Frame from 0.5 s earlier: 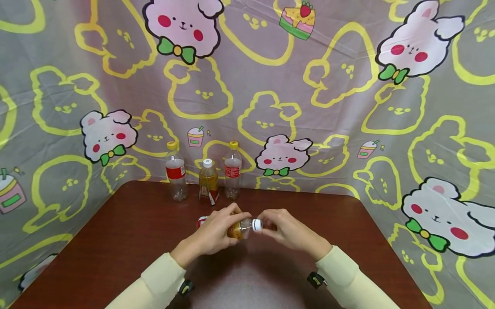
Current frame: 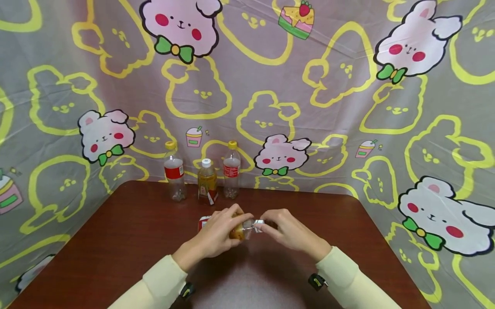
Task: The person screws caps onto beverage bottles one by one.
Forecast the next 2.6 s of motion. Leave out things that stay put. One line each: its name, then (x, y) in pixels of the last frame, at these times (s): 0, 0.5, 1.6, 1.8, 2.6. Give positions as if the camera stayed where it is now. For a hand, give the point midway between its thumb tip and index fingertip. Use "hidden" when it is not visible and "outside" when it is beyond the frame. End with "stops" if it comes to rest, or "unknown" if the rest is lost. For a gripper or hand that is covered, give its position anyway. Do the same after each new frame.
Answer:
small tea bottle with red and white label: (230, 227) (229, 227) (228, 228) (228, 227) (219, 214)
white bottle cap: (259, 226) (257, 225) (255, 226) (255, 224) (233, 202)
left hand: (249, 230) (246, 229) (245, 230) (245, 229) (228, 212)

